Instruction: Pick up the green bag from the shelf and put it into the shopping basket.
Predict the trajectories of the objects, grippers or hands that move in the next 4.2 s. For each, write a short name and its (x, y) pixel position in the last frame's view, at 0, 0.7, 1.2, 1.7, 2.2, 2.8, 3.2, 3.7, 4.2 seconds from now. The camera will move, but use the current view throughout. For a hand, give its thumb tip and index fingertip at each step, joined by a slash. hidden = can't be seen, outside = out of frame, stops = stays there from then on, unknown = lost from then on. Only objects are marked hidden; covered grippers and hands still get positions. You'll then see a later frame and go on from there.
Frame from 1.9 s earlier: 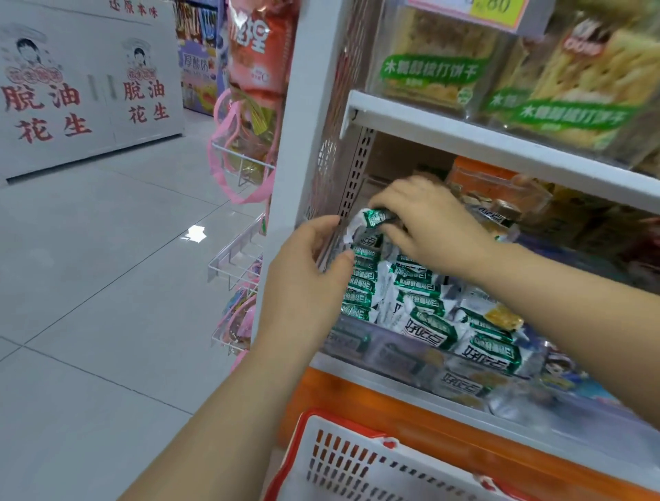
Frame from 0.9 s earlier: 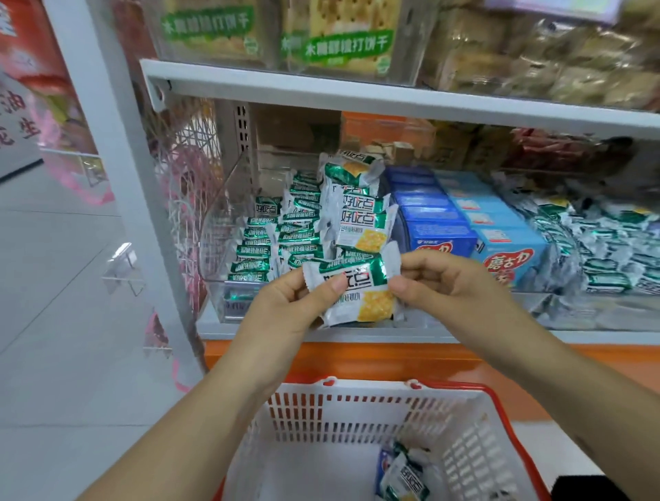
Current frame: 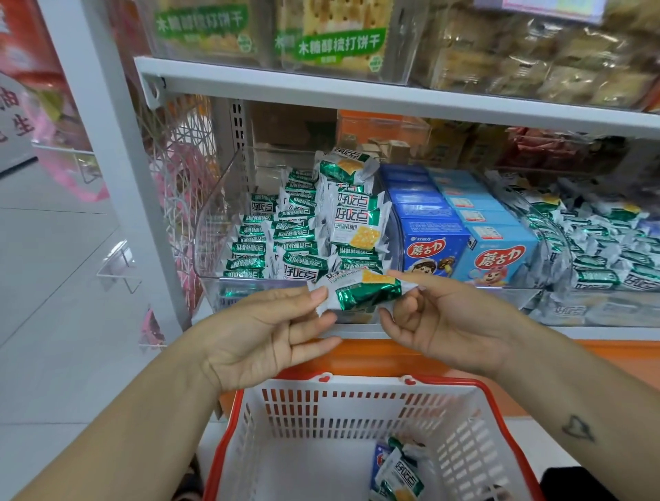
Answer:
green and white biscuit packet: (361, 290) (349, 273) (345, 282) (266, 181) (254, 190) (261, 202) hidden hidden hidden
green and white biscuit packet: hidden hidden hidden hidden hidden hidden (258, 200) (237, 180) (310, 260)
left hand: (339, 302)/(339, 298) (330, 274)/(315, 245) (336, 271)/(318, 257) (211, 193)/(215, 196) (195, 219)/(196, 201) (196, 222)/(199, 203) (199, 224)/(201, 205) (199, 219)/(190, 189) (306, 245)/(319, 237)
right hand: (391, 275)/(403, 281) (370, 293)/(385, 288) (353, 319)/(358, 283) (272, 194)/(267, 164) (260, 185)/(249, 176) (250, 193)/(247, 187) (255, 198)/(254, 197) (247, 174)/(237, 167) (338, 277)/(337, 239)

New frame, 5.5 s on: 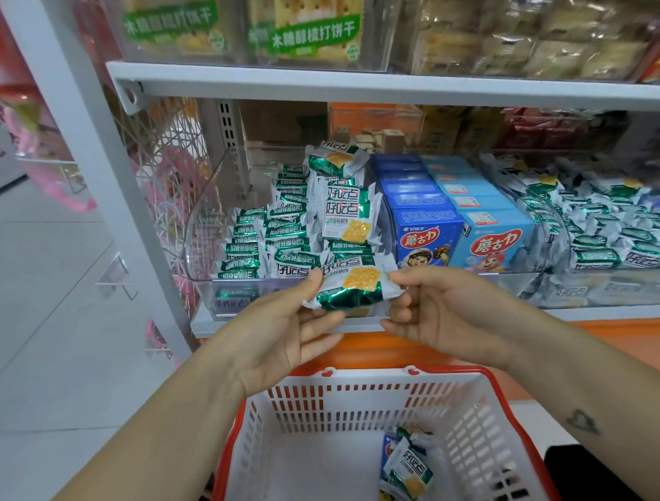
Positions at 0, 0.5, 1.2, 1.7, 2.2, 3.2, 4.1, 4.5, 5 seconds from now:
green and white biscuit packet: (354, 285) (355, 276) (357, 280) (350, 289) (361, 271) (240, 230) (202, 208) (212, 152) (235, 164)
green and white biscuit packet: (348, 218) (348, 218) (348, 218) (348, 218) (348, 218) (307, 173) (224, 226) (209, 161) (232, 169)
left hand: (329, 273)/(342, 281) (324, 275)/(332, 282) (356, 289)/(337, 247) (341, 280)/(316, 268) (340, 270)/(346, 254) (239, 217)/(237, 216) (229, 234)/(213, 178) (164, 186)/(154, 156) (170, 222)/(174, 197)
right hand: (385, 277)/(393, 286) (384, 277)/(401, 289) (375, 295)/(386, 270) (367, 292)/(369, 244) (369, 271)/(365, 255) (305, 191)/(307, 172) (231, 247)/(208, 201) (217, 178)/(218, 144) (235, 181)/(248, 158)

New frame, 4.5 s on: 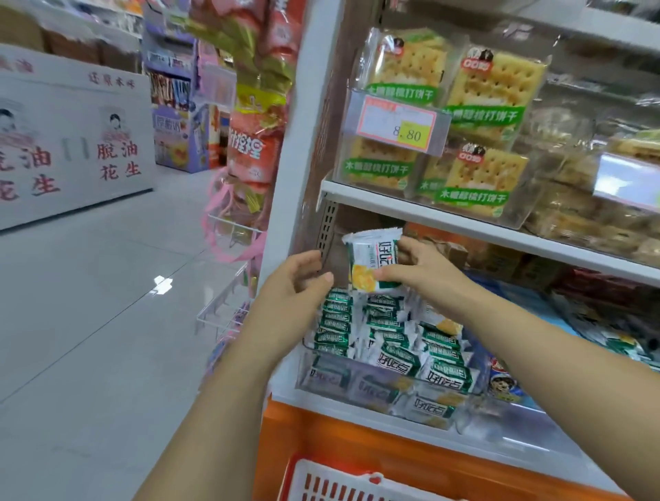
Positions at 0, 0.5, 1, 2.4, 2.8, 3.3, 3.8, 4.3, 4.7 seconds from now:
green and white biscuit packet: (369, 253) (350, 252) (344, 262) (344, 278) (344, 278) hidden hidden hidden hidden
green and white biscuit packet: (374, 262) (352, 258) (347, 267) (344, 285) (344, 285) hidden hidden hidden hidden
green and white biscuit packet: (433, 270) (433, 270) (433, 270) hidden (427, 272) (420, 273) (370, 297) (357, 293) (345, 290)
bunch of green and white biscuit packets: hidden hidden hidden hidden (438, 309) (438, 309) (441, 311) (435, 303) (426, 293)
left hand: (332, 271)/(324, 244) (307, 293)/(313, 273) (316, 291)/(324, 276) (318, 294)/(326, 280) (328, 296)/(333, 286) (344, 282)/(349, 266) (368, 292)/(361, 277) (356, 288)/(345, 266) (344, 289)/(337, 269)
right hand: (365, 273)/(367, 245) (345, 266)/(356, 249) (343, 282)/(341, 252) (351, 264)/(339, 261) (432, 283)/(437, 271) (418, 280)/(424, 264) (427, 307)/(427, 261) (429, 320)/(428, 279) (417, 308)/(413, 266)

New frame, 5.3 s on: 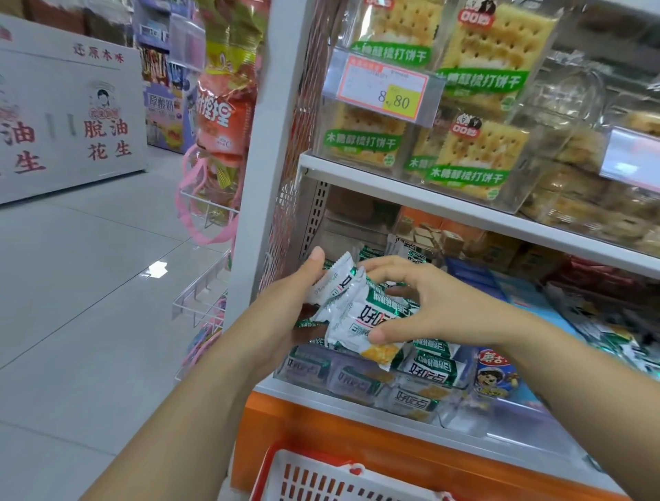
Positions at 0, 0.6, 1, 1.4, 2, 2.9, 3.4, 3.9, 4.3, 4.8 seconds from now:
green and white biscuit packet: (336, 284) (336, 232) (339, 237) (335, 248) (334, 242) stops
bunch of green and white biscuit packets: (369, 322) (342, 246) (343, 248) (331, 259) (331, 262) (333, 252) stops
bunch of green and white biscuit packets: (409, 253) (409, 253) (409, 253) (409, 253) (409, 253) (414, 267) (359, 230) (328, 268) (323, 279) (330, 268)
left hand: (327, 251)/(361, 280) (295, 263)/(296, 249) (304, 282)/(294, 261) (302, 285)/(293, 264) (308, 288)/(293, 265) (311, 293)/(299, 271) (311, 292)/(298, 268) stops
right hand: (355, 335)/(348, 286) (331, 251)/(349, 217) (333, 255)/(350, 227) (325, 267)/(323, 231) (332, 259)/(337, 234) (409, 285)/(413, 247) (357, 245)/(373, 206) (323, 281)/(325, 239) (330, 274)/(325, 258) (407, 271)/(407, 239)

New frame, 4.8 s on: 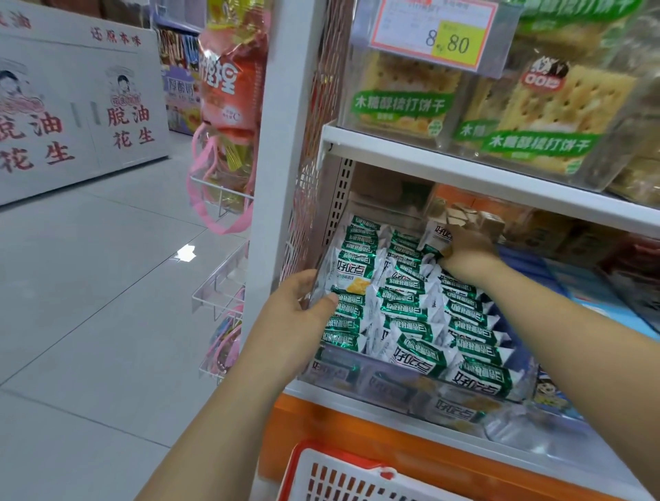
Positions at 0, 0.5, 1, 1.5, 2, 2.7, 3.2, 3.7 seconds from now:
green and white biscuit packet: (437, 238) (426, 224) (358, 272) (350, 281) (357, 278) stops
left hand: (335, 286)/(317, 259) (336, 288)/(320, 264) (336, 288)/(319, 260) (336, 287)/(319, 258) (336, 291)/(322, 264) (404, 297)/(401, 253) (451, 309)/(421, 274) (456, 354)/(444, 300)
right hand: (444, 259)/(443, 223) (430, 233)/(435, 203) (362, 278)/(362, 258) (349, 291)/(338, 276) (372, 322)/(361, 278) (475, 361)/(462, 309) (474, 363)/(460, 316) (486, 381)/(456, 336)

